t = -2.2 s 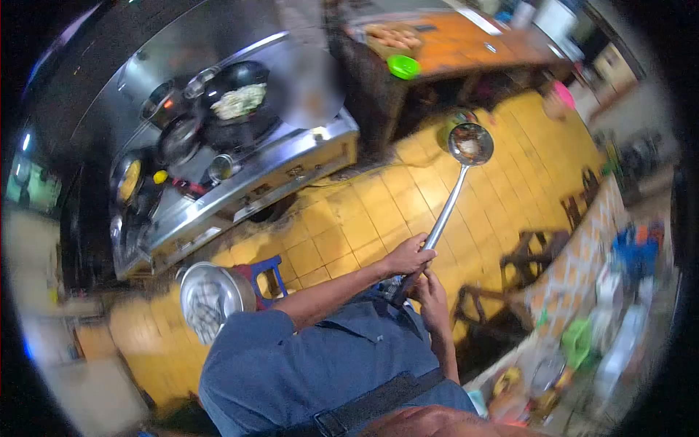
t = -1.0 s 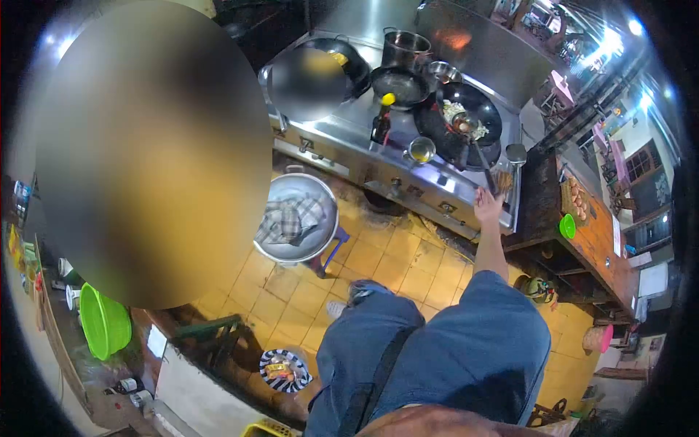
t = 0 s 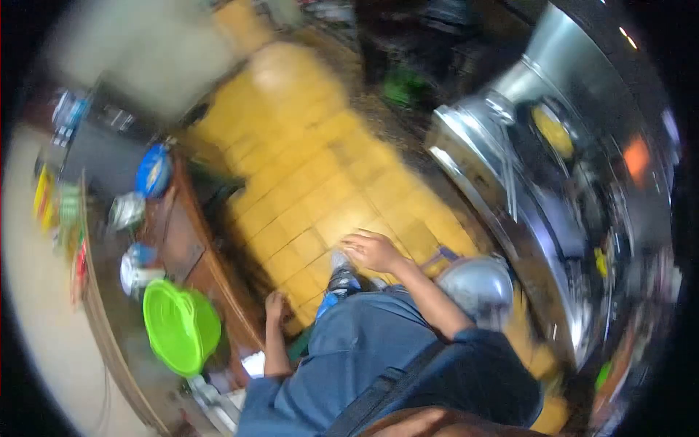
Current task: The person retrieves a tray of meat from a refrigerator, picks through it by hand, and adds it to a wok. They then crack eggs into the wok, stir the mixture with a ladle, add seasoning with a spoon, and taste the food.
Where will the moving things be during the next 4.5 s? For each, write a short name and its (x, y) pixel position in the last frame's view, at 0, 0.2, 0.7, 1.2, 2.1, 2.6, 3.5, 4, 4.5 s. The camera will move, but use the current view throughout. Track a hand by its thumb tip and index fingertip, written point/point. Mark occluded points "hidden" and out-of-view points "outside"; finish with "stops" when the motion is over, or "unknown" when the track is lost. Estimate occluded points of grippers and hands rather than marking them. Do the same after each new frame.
lower refrigerator door: hidden (200, 147) (200, 147) (195, 144) (200, 106) (220, 90) (235, 84) (223, 80) (200, 92)
metal tray of mixed brown meat: hidden hidden hidden hidden hidden (182, 159) (182, 173) (186, 177) (191, 146)
left hand: (280, 291)/(283, 294) (257, 245)/(260, 245) (178, 139)/(180, 139) (187, 146)/(185, 152) (223, 97)/(227, 100) (185, 159)/(187, 162) (179, 176)/(184, 174) (177, 180)/(176, 177) (203, 146)/(204, 144)
right hand: (352, 244)/(348, 236) (372, 224)/(371, 217) (405, 147)/(404, 151) (369, 39)/(367, 41) (207, 78)/(212, 79) (214, 61)/(215, 60) (233, 46)/(231, 44) (222, 53)/(223, 51) (212, 62)/(211, 61)

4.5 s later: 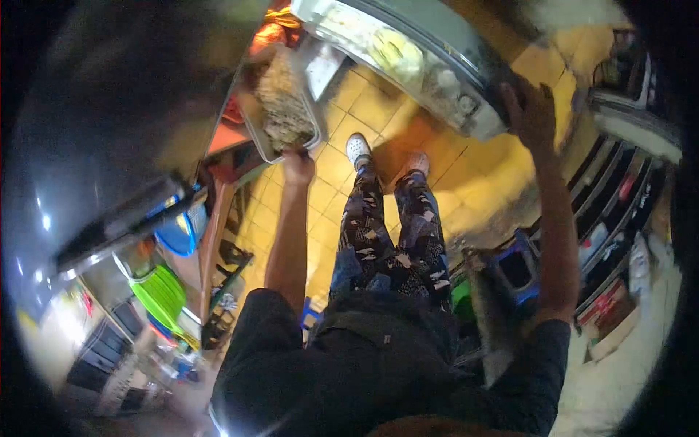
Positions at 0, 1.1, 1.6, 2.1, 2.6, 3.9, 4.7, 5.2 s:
lower refrigerator door: (410, 60) outside stops
metal tray of mixed brown meat: (277, 104) (306, 267) (237, 312) (192, 313) (176, 307) (154, 297) stops
left hand: (290, 141)/(294, 138) (328, 303)/(324, 296) (277, 323)/(280, 317) (225, 330)/(228, 324) (198, 322)/(202, 316) (170, 321)/(174, 317) (164, 310)/(162, 309) (157, 302)/(158, 300)
right hand: (508, 92)/(514, 79) (282, 227)/(273, 225) (206, 291)/(202, 291) (181, 294)/(183, 291) (156, 304)/(155, 303) (154, 309)/(155, 306) (145, 295)/(147, 291) (148, 303)/(151, 301)

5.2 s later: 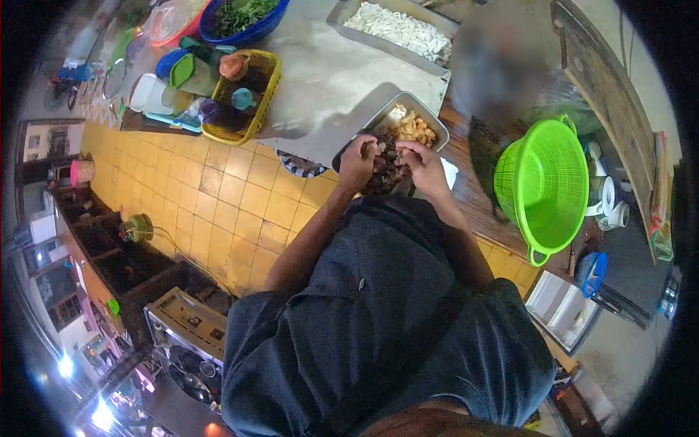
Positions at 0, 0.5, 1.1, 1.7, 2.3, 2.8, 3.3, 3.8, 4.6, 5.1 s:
handful of dark meat pieces: hidden hidden (328, 179) (349, 170) (354, 166) (358, 168) (355, 170) (315, 171) (315, 201) (320, 204)
left hand: (379, 148)/(380, 148) (363, 149)/(375, 151) (315, 164)/(328, 165) (339, 154)/(349, 159) (349, 157)/(354, 154) (359, 155)/(365, 157) (347, 146)/(364, 153) (306, 152)/(314, 158) (308, 181)/(316, 189) (314, 185)/(319, 191)
right hand: (405, 149)/(399, 147) (367, 168)/(358, 153) (380, 165)/(382, 158) (392, 148)/(389, 142) (363, 167)/(362, 151) (373, 161)/(373, 156) (362, 161)/(357, 149) (393, 155)/(391, 150) (379, 184)/(377, 181) (373, 187)/(372, 184)

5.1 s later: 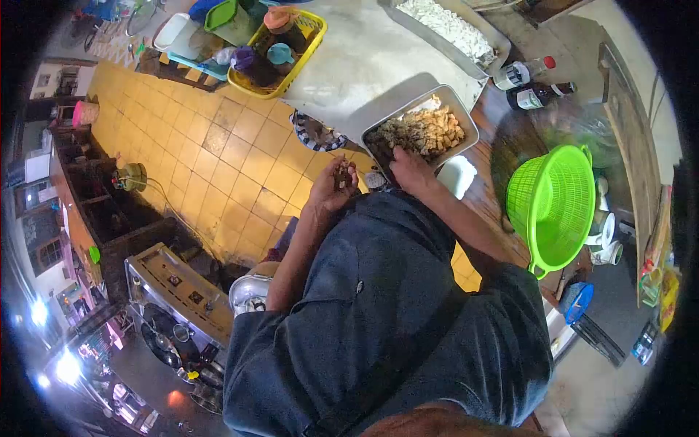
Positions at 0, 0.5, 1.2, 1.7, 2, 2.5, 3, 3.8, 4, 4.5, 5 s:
handful of dark meat pieces: (343, 175) (342, 172) (361, 156) (370, 166) (377, 161) (364, 162) (356, 172) (310, 186) (241, 205) (188, 289) (154, 357)
small morsel of meat: hidden hidden hidden hidden hidden hidden (434, 142) (285, 239) (128, 374) hidden hidden
left hand: (340, 154)/(344, 162) (340, 151)/(344, 158) (354, 137)/(360, 146) (366, 146)/(373, 153) (381, 146)/(390, 153) (363, 142)/(367, 150) (354, 152)/(359, 160) (302, 169)/(309, 173) (232, 195)/(238, 197) (182, 294)/(182, 289) (156, 364)/(153, 361)
right hand: (397, 169)/(396, 167) (394, 166)/(394, 161) (417, 148)/(409, 144) (398, 162)/(398, 161) (379, 185)/(374, 172) (429, 148)/(425, 144) (434, 138)/(431, 136) (281, 208)/(281, 209) (114, 357)/(118, 361) (108, 269)/(110, 269) (197, 144)/(198, 142)

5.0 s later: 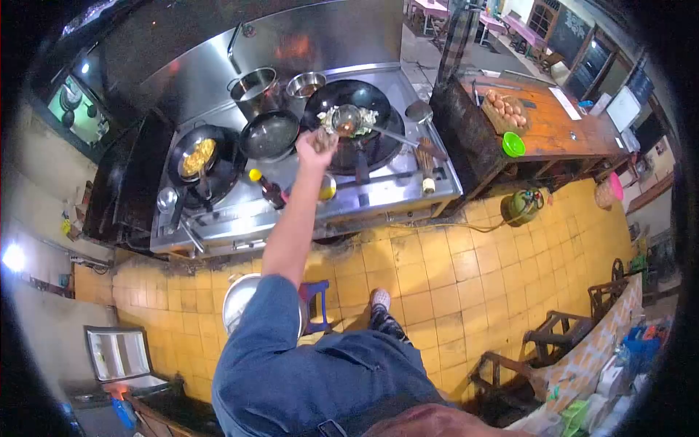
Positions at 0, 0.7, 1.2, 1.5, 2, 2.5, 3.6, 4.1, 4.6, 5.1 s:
left hand: (308, 135)/(317, 131) (264, 329)/(273, 326) (235, 402)/(236, 394) (195, 407)/(193, 401) (209, 411)/(213, 412) (146, 376)/(146, 374) (148, 405)/(154, 410) (153, 406)/(152, 413) (146, 401)/(148, 409) (162, 412)/(164, 417)
right hand: (431, 386)/(430, 389) (437, 296)/(436, 296) (336, 347)/(343, 347) (291, 348)/(297, 346) (225, 327)/(229, 326) (162, 322)/(164, 321) (126, 314)/(129, 319) (125, 315)/(129, 319) (126, 322)/(130, 323) (125, 325)/(129, 324)

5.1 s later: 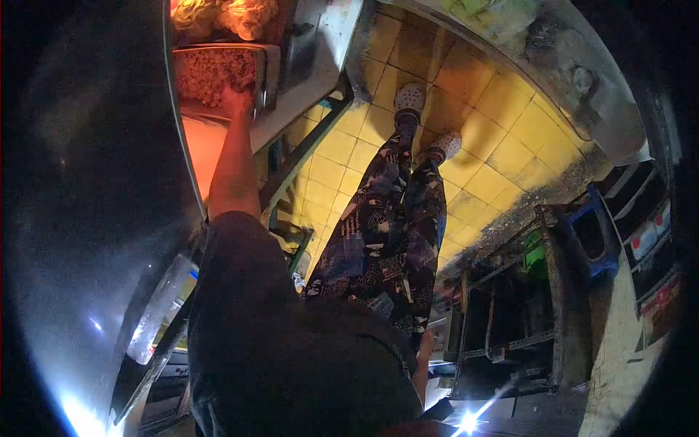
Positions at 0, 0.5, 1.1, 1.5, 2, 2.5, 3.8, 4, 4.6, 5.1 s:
lower refrigerator door: (552, 55) (552, 55) (552, 55) (552, 55) (552, 55) (552, 55) (387, 79) (359, 206) (286, 383) hidden
handful of pale chicken pieces: hidden hidden hidden hidden hidden hidden (298, 381) (323, 391) (328, 384) (301, 373)
left hand: (245, 83)/(233, 75) (252, 81)/(241, 74) (250, 72)/(238, 69) (246, 80)/(237, 80) (228, 93)/(224, 93) (216, 86)/(215, 82) (284, 375)/(281, 380) (312, 389)/(307, 391) (322, 384)/(315, 379) (299, 374)/(293, 369)
right hand: (425, 327)/(423, 324) (422, 324)/(417, 322) (428, 324)/(424, 322) (429, 320)/(426, 318) (445, 319)/(443, 315) (463, 315)/(463, 309) (566, 122)/(582, 84) (438, 229)/(472, 165) (286, 339)/(283, 330) (294, 381)/(293, 380)

